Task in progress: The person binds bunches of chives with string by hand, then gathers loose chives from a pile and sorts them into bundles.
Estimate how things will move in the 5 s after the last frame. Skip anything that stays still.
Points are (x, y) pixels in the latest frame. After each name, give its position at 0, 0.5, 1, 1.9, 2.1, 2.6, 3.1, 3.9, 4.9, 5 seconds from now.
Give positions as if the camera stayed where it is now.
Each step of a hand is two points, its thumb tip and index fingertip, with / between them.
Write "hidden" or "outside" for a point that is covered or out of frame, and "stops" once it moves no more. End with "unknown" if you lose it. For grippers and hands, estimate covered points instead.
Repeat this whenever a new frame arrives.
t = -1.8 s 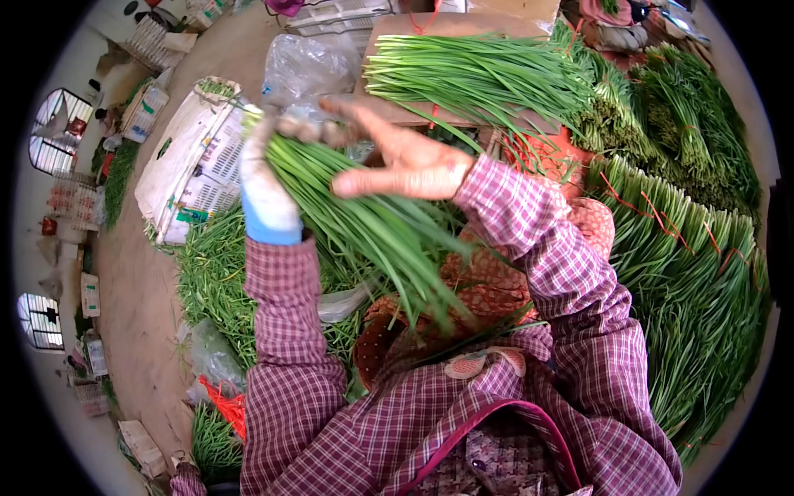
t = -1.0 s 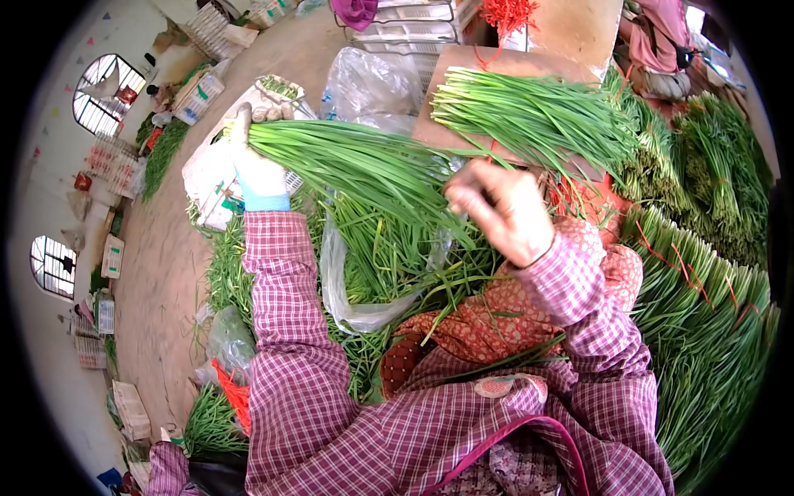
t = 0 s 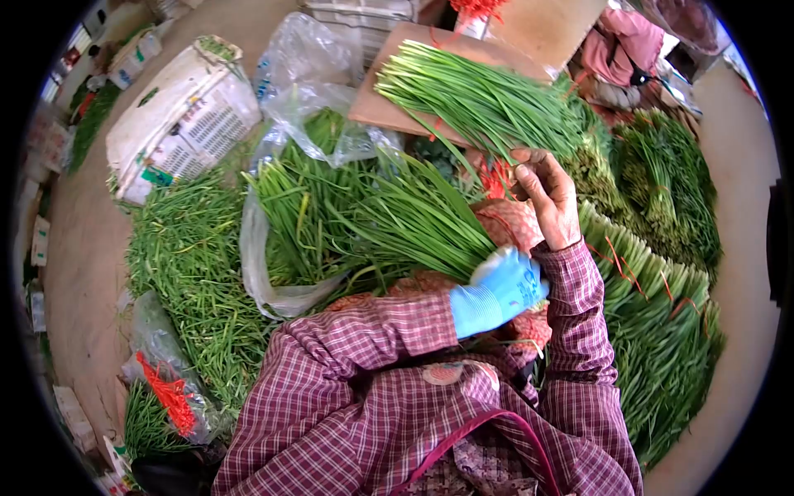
small bunch of chives: (434, 229) (440, 247) stops
left hand: (524, 288)/(523, 286) (524, 330)/(520, 323) (522, 328)/(516, 325) (518, 323)/(512, 323) (522, 328)/(518, 324) (519, 333)/(515, 328) (520, 328)/(516, 320) (508, 332)/(505, 329) (514, 322)/(502, 323) (511, 320)/(500, 324)
right hand: (520, 170)/(514, 156) (485, 218)/(484, 215) (476, 205)/(480, 205) (453, 229)/(464, 216) (460, 224)/(467, 215) (488, 203)/(476, 210) (506, 193)/(497, 189) (444, 181)/(446, 174) (431, 180)/(436, 167) (435, 178)/(439, 167)

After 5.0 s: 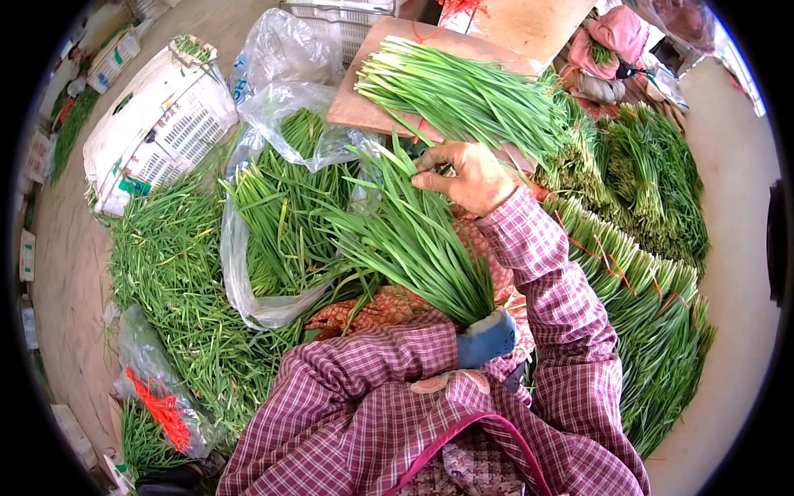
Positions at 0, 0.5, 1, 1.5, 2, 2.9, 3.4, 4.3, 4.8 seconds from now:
small bunch of chives: (419, 248) (421, 252) (419, 253) (423, 253) (305, 197) (332, 213) (327, 230) (414, 93) (527, 40)
left hand: (500, 323)/(488, 327) (497, 338)/(493, 334) (502, 345)/(499, 340) (496, 351)/(495, 352) (179, 109)/(199, 100) (261, 118)/(285, 120) (308, 141)/(331, 127) (291, 7)/outside (418, 111)/(444, 44)
right hand: (420, 187)/(424, 174) (424, 129)/(435, 123) (448, 231)/(448, 218) (445, 157)/(451, 149) (381, 247)/(382, 197) (396, 140)/(410, 130) (445, 127)/(460, 119) (432, 139)/(446, 66) (531, 57)/(533, 30)

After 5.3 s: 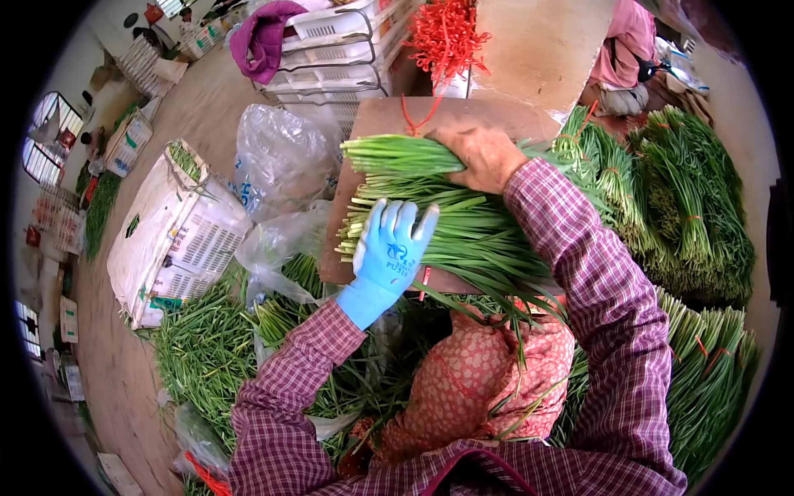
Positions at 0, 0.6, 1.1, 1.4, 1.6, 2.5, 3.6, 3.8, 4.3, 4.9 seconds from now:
small bunch of chives: (440, 156) (452, 178) hidden hidden hidden hidden hidden hidden hidden hidden
large bundle of chives: (457, 229) (461, 224) (474, 207) (478, 212) (479, 209) (494, 205) (515, 199) (518, 201) (516, 202) (532, 283)
red tie string: (426, 279) (426, 279) (426, 279) (426, 279) (426, 279) (420, 152) (410, 220) (414, 220) (419, 220) (463, 310)
left hand: (413, 253)/(434, 207) (419, 245)/(426, 169) (409, 251)/(415, 160) (394, 259)/(422, 178) (407, 242)/(430, 167) (405, 222)/(426, 164) (428, 150)/(410, 144) (430, 142)/(428, 143) (432, 148)/(428, 146) (447, 258)/(450, 253)
right hand: (454, 173)/(436, 137) (457, 198)/(443, 169) (440, 244)/(436, 172) (440, 243)/(437, 176) (440, 242)/(436, 173) (400, 245)/(398, 234) (430, 193)/(435, 188) (430, 197)/(433, 189) (431, 197)/(435, 190) (467, 289)/(472, 281)

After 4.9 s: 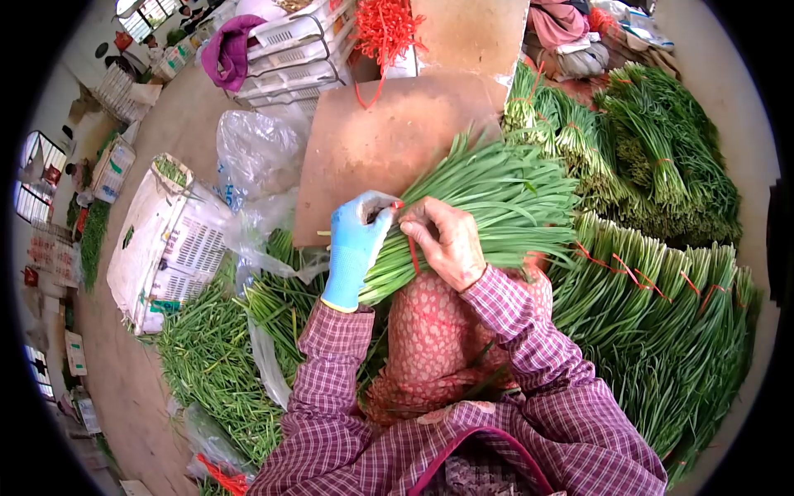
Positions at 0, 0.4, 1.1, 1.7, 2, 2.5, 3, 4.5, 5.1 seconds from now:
large bundle of chives: (465, 211) (457, 216) (454, 217) (451, 214) (447, 211) (456, 188) (431, 190) (425, 186) (291, 327)
red tie string: (412, 248) (410, 251) (409, 251) (403, 238) (402, 243) (379, 202) (383, 162) (388, 199) (266, 276)
left hand: (394, 206)/(396, 202) (394, 213)/(395, 208) (419, 255)/(393, 202) (417, 255)/(390, 199) (413, 260)/(367, 184) (383, 227)/(372, 184) (390, 171)/(382, 176) (245, 257)/(253, 247) (263, 270)/(331, 241)
right hand: (406, 223)/(411, 216) (400, 224)/(416, 196) (400, 228)/(411, 209) (402, 244)/(418, 225) (395, 223)/(401, 219) (359, 161)/(365, 159) (383, 127)/(380, 126) (383, 149)/(376, 153) (297, 226)/(284, 236)

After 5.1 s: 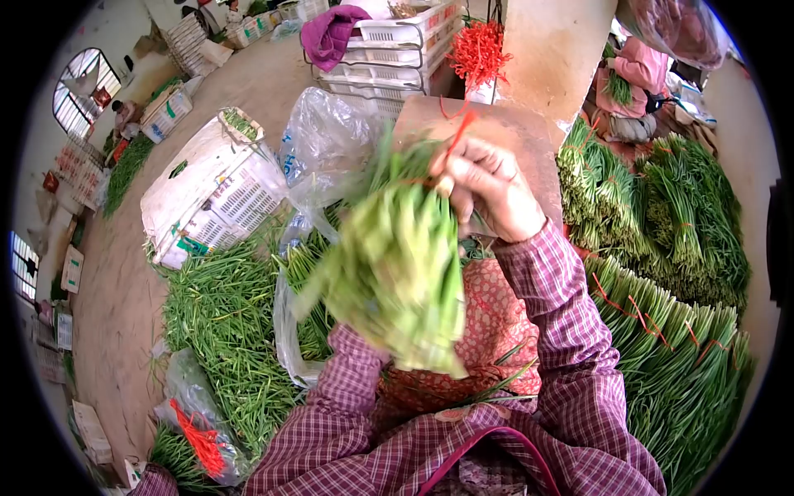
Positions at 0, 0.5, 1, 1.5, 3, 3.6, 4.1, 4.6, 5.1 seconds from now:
large bundle of chives: (391, 254) (424, 66) (432, 109) (461, 113) (523, 176) (514, 193) (521, 193) (529, 189) (527, 195)
red tie string: (428, 181) (457, 125) hidden hidden hidden (483, 192) (489, 185) (498, 194) (501, 197)
left hand: (374, 203)/(436, 199) (369, 68)/(396, 62) (467, 184)/(456, 161) (473, 172)/(468, 149) (446, 201)/(458, 155) (462, 215)/(460, 148) (477, 209)/(467, 175) (478, 208)/(468, 177) (480, 209)/(480, 162)
right hand: (451, 160)/(431, 168) (501, 67)/(481, 69) (491, 148)/(483, 149) (508, 156)/(499, 154) (495, 134)/(489, 138) (482, 149)/(476, 152) (478, 141)/(476, 138) (486, 147)/(477, 153) (497, 238)/(489, 235)

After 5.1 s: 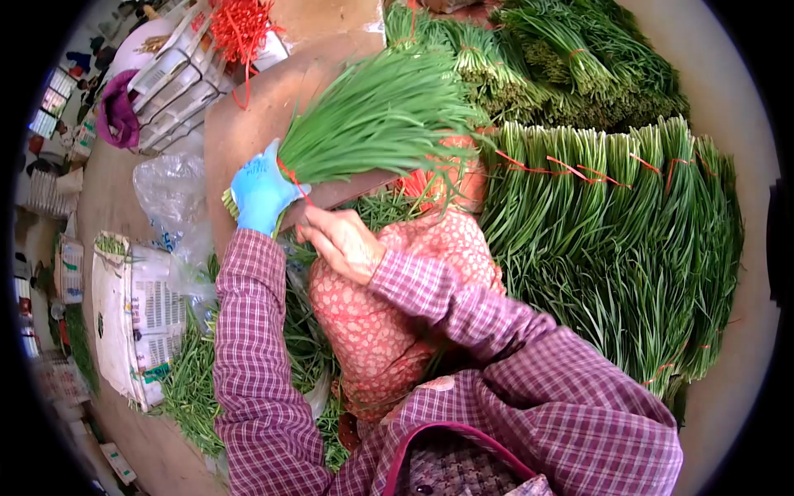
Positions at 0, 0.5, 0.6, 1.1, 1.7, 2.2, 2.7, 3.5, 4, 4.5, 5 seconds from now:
large bundle of chives: (347, 134) (434, 81) (503, 88) (724, 223) (672, 301) (659, 312) stops
red tie string: (292, 176) (380, 129) (470, 133) (649, 308) (688, 381) (678, 369) stops
left hand: (301, 189)/(273, 141) (397, 152)/(378, 112) (469, 156)/(455, 107) (565, 226)/(563, 173) (392, 204)/(389, 177) (370, 217)/(365, 192) (374, 218)/(368, 193) (374, 221)/(371, 196) (378, 219)/(373, 197) (344, 260)/(340, 225) (342, 290)/(336, 257)
right hand: (308, 229)/(301, 230) (403, 159)/(403, 138) (489, 139)/(476, 115) (714, 304)/(744, 288) (677, 341)/(702, 331) (633, 277)/(637, 275) (606, 246)/(603, 245) (641, 263)/(644, 260) (579, 228)/(579, 220) (509, 209)/(514, 210) (413, 173)/(416, 173)

